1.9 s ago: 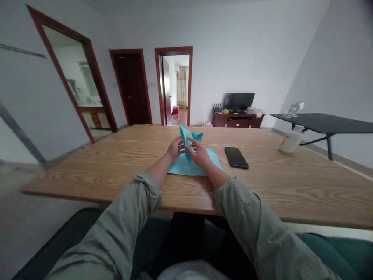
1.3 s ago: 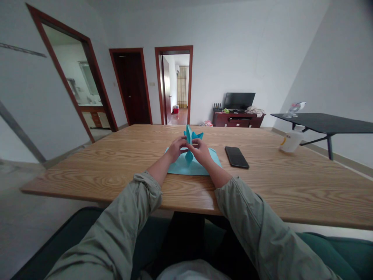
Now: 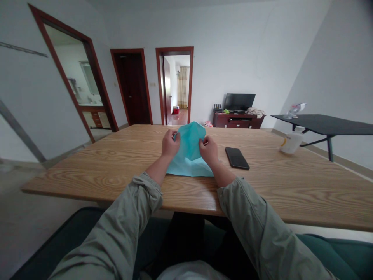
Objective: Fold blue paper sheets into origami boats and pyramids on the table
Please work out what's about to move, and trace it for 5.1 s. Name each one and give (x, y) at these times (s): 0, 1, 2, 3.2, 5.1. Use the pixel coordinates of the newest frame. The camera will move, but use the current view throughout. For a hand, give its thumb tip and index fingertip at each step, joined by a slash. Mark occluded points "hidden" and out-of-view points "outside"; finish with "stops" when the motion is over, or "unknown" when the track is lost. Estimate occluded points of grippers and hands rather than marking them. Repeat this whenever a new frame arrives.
left hand: (180, 134)/(179, 134) (171, 131)/(169, 130) (179, 143)/(179, 142) unknown
right hand: (201, 140)/(204, 144) (213, 135)/(215, 141) (219, 136)/(221, 141) (217, 136)/(220, 142) (204, 140)/(203, 139)

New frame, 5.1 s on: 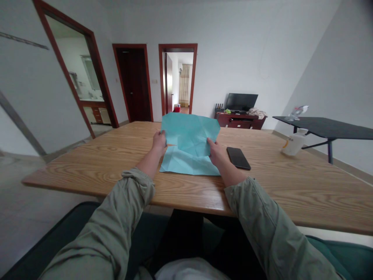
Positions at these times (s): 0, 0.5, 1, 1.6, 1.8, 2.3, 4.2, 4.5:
light blue creased paper sheet: (190, 135) (193, 141) (193, 146) (193, 158) (193, 159) (194, 160) (189, 157) (190, 157)
left hand: (166, 131)/(166, 134) (169, 137)/(167, 140) (172, 146)/(169, 146) (170, 163)/(166, 160) (170, 164)/(166, 161) (170, 165)/(163, 163) (224, 178)/(220, 161) (223, 180)/(216, 163)
right hand: (207, 139)/(206, 138) (217, 140)/(215, 141) (216, 145)/(214, 149) (214, 160)/(220, 160) (214, 160)/(221, 159) (219, 161)/(223, 160) unknown

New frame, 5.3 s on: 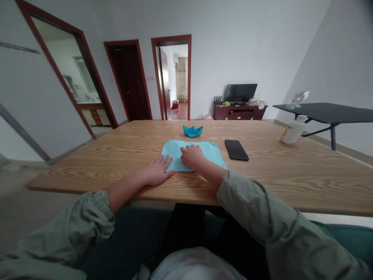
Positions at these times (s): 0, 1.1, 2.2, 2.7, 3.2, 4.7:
left hand: (175, 171)/(173, 158) (173, 158)/(170, 151) (172, 146)/(175, 143) (173, 145)/(174, 142) (173, 144)/(170, 143) (170, 144)/(167, 140)
right hand: (183, 154)/(184, 152) (199, 150)/(206, 145) (209, 144)/(214, 135) (210, 144)/(213, 139) (211, 146)/(211, 145) (212, 147)/(213, 146)

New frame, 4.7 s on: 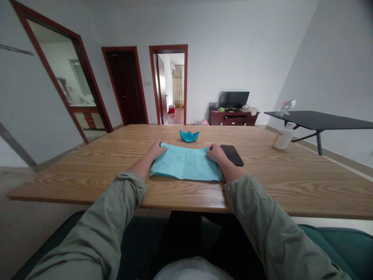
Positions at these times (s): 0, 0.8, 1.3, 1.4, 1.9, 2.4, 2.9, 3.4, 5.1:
left hand: (167, 149)/(164, 146) (165, 148)/(164, 148) (165, 148)/(164, 149) (165, 149)/(164, 149) (165, 147)/(164, 147) (173, 148)/(171, 139) (202, 161)/(194, 150) unknown
right hand: (208, 152)/(209, 151) (210, 150)/(211, 151) (210, 150)/(212, 151) (210, 150)/(211, 151) (211, 149)/(211, 150) (213, 148)/(213, 148) (209, 148)/(212, 141) (180, 146)/(181, 149) (201, 151)/(206, 147)

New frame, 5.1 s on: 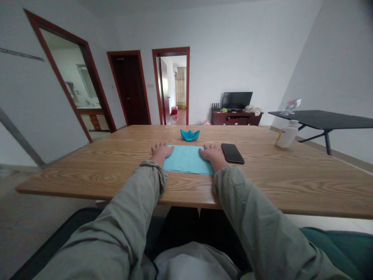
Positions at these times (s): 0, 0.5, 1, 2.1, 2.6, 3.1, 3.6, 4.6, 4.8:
light blue creased paper sheet: (186, 159) (194, 157) (189, 160) stops
darker blue origami boat: (189, 135) (191, 134) (189, 131) (184, 134) (188, 137) (198, 137) (189, 136) stops
left hand: (174, 146)/(166, 143) (191, 144)/(189, 132) (183, 135)/(181, 133) (178, 141)/(182, 139) (181, 143)/(187, 143) (185, 139)/(180, 128) (182, 135)/(179, 134) (189, 144)/(187, 134) (186, 141)/(187, 136)
right hand: (200, 149)/(206, 145) (181, 151)/(184, 144) (184, 145)/(187, 141) (187, 147)/(187, 140) (188, 147)/(186, 143) (190, 138)/(191, 136) (198, 133)/(202, 130) (190, 143)/(193, 135) (190, 141)/(195, 133)

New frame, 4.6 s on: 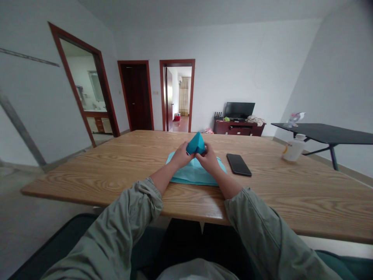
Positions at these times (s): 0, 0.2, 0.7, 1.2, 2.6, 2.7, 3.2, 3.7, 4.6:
darker blue origami boat: (196, 144) (197, 144) (193, 143) (199, 146) (197, 144) (197, 145) (196, 145) (192, 151) (195, 152)
left hand: (195, 154)/(194, 144) (193, 151)/(193, 146) (188, 148)/(190, 133) (187, 143)/(190, 138) (194, 147)/(194, 144) (193, 147)/(192, 142) (194, 148)/(191, 145) stops
right hand: (197, 154)/(200, 145) (197, 151)/(202, 143) (194, 154)/(198, 136) (190, 153)/(191, 160) (195, 148)/(196, 150) stops

